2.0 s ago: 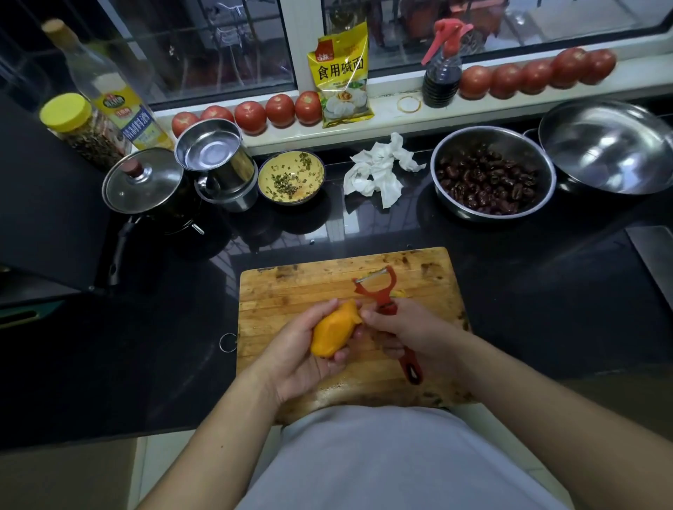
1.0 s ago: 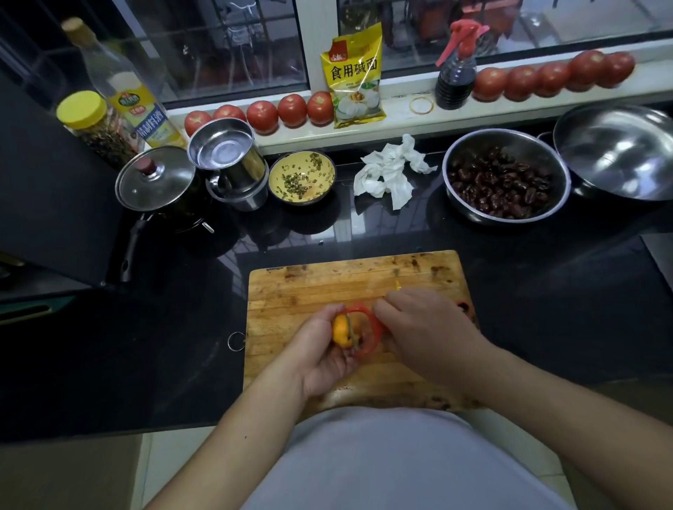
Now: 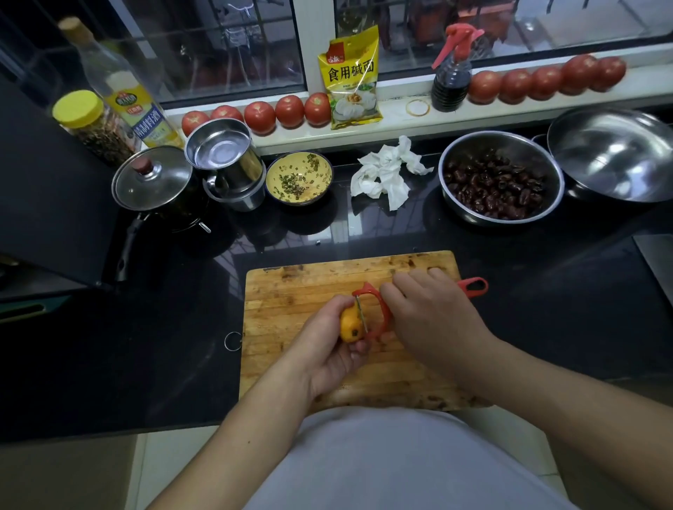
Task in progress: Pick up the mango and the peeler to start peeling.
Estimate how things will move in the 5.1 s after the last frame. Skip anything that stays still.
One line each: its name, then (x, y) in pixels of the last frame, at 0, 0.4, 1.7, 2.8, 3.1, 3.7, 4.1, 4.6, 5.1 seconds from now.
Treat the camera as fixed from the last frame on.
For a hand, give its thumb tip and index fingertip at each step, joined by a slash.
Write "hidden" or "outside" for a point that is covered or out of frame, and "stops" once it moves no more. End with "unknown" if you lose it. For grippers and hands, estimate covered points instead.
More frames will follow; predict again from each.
small yellow mango: (352, 324) (320, 329) (344, 324) (342, 328) (350, 327) (334, 330) (343, 333) (346, 330) (351, 320)
red peeler: (388, 310) (424, 317) (368, 313) (420, 286) (399, 317) (424, 315) (376, 323) (373, 320) (371, 312)
left hand: (358, 300)/(373, 317) (325, 307)/(336, 320) (352, 300)/(364, 315) (350, 303)/(368, 305) (355, 299)/(369, 300) (337, 306)/(356, 314) (349, 308)/(363, 323) (353, 306)/(364, 324) (355, 295)/(369, 305)
right hand: (394, 299)/(398, 309) (431, 317)/(429, 320) (372, 298)/(377, 305) (427, 281)/(423, 288) (360, 315)/(362, 314) (429, 324)/(408, 288) (379, 312)/(381, 323) (377, 301)/(383, 313) (382, 296)/(381, 306)

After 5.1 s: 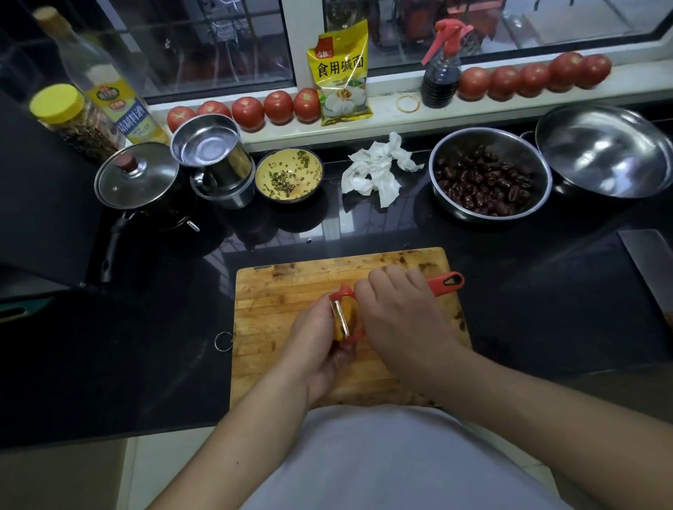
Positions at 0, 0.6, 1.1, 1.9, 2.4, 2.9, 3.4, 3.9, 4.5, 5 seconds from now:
small yellow mango: (343, 319) (341, 326) (348, 329) (344, 334) (338, 334) (332, 325) (335, 311) (334, 310) (331, 307) (333, 315)
red peeler: (363, 310) (365, 316) (382, 301) (387, 317) (438, 276) (395, 315) (356, 315) (354, 312) (396, 285) (370, 300)
left hand: (347, 293)/(360, 303) (335, 290)/(354, 298) (346, 301)/(363, 314) (339, 301)/(355, 309) (341, 305)/(353, 319) (330, 302)/(349, 316) (338, 287)/(357, 297) (327, 290)/(341, 293) (355, 321)/(350, 293) (361, 329)/(349, 305)
right hand: (373, 294)/(372, 304) (377, 299)/(378, 311) (387, 285)/(387, 298) (351, 319)/(356, 320) (407, 269)/(409, 271) (387, 305)/(390, 313) (361, 305)/(366, 308) (364, 301)/(368, 304) (386, 294)/(380, 288) (372, 284)/(373, 294)

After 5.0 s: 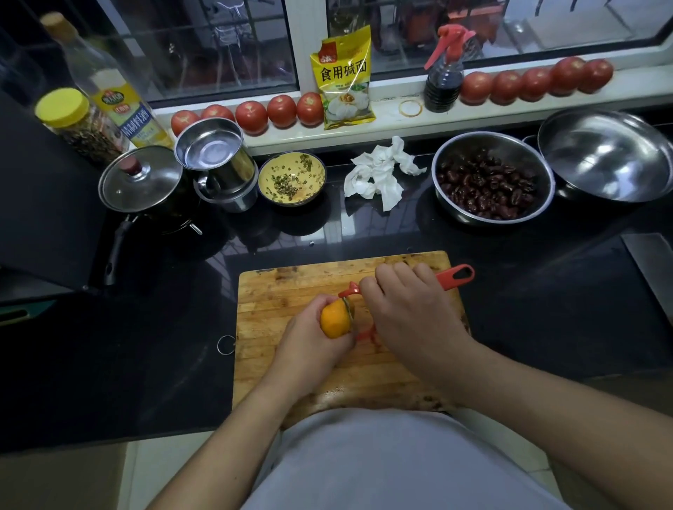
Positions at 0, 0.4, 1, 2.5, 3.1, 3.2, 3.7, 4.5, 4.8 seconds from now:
small yellow mango: (336, 319) (341, 322) (347, 330) (326, 333) (304, 341) (307, 341) (327, 326) (343, 322) (321, 315)
red peeler: (374, 304) (381, 305) (401, 311) (416, 320) (441, 279) (429, 299) (373, 304) (390, 316) (391, 322)
left hand: (365, 333)/(353, 309) (367, 337)/(360, 315) (366, 339)/(354, 315) (327, 305)/(328, 310) (308, 312)/(309, 315) (312, 314)/(314, 316) (346, 338)/(346, 297) (362, 335)/(360, 292) (340, 308)/(325, 284)
right hand: (377, 288)/(378, 298) (390, 291)/(390, 300) (356, 320)/(354, 320) (379, 306)/(383, 304) (413, 289)/(408, 284) (414, 308)/(411, 305) (344, 316)/(346, 322) (353, 316)/(354, 320) (350, 313)/(353, 311)

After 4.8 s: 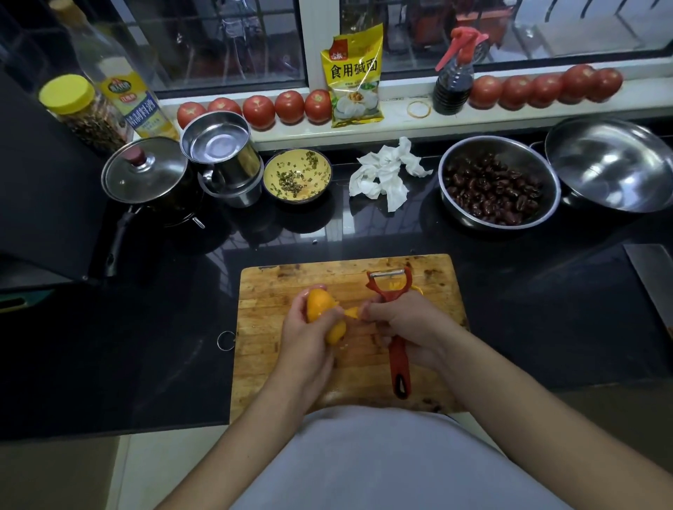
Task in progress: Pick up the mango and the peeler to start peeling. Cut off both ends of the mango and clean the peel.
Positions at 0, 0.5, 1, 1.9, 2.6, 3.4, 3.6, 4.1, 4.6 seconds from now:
small yellow mango: (325, 314) (331, 334) (362, 343) (338, 319) (515, 303) (301, 345) (294, 351) stops
red peeler: (395, 324) (396, 322) (420, 282) (446, 302) (453, 326) stops
cleaver with wooden handle: (654, 279) (654, 279) (654, 279) (654, 279) outside (341, 280) (308, 297) (287, 325) (278, 318)
left hand: (344, 308)/(330, 283) (333, 309)/(330, 310) (384, 349)/(385, 342) (342, 302)/(338, 301) (514, 291)/(508, 288) (311, 347)/(298, 328) (302, 359)/(286, 338) (298, 369)/(291, 359) (303, 365)/(289, 346)
right hand: (355, 313)/(357, 312) (352, 315)/(356, 314) (375, 275)/(386, 272) (437, 304)/(460, 289) (667, 338)/outside (362, 346)/(362, 352) (342, 368)/(342, 373) (347, 407)/(343, 395) (337, 367)/(325, 362)

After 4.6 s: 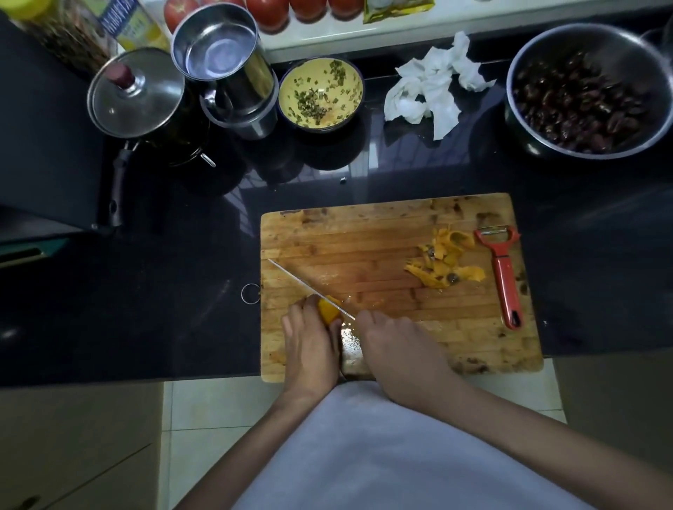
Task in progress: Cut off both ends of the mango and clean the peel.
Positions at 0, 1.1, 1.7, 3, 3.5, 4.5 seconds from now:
small yellow mango: (328, 310) (318, 298) stops
cleaver with wooden handle: (312, 290) (482, 250) (586, 278) (479, 311) (447, 346) (516, 329)
pile of mango peels: (445, 261) (445, 261) (454, 261) (466, 269) (426, 293) (487, 286)
left hand: (334, 321)/(319, 300) (422, 237)/(447, 253) (447, 252)/(446, 225) (474, 273)/(469, 251) (413, 286)/(400, 262) (418, 264)/(423, 265)
right hand: (376, 329)/(361, 322) (498, 285)/(484, 288) (585, 318)/(568, 318) (448, 347)/(435, 347) (446, 384)/(438, 397) (524, 357)/(507, 360)

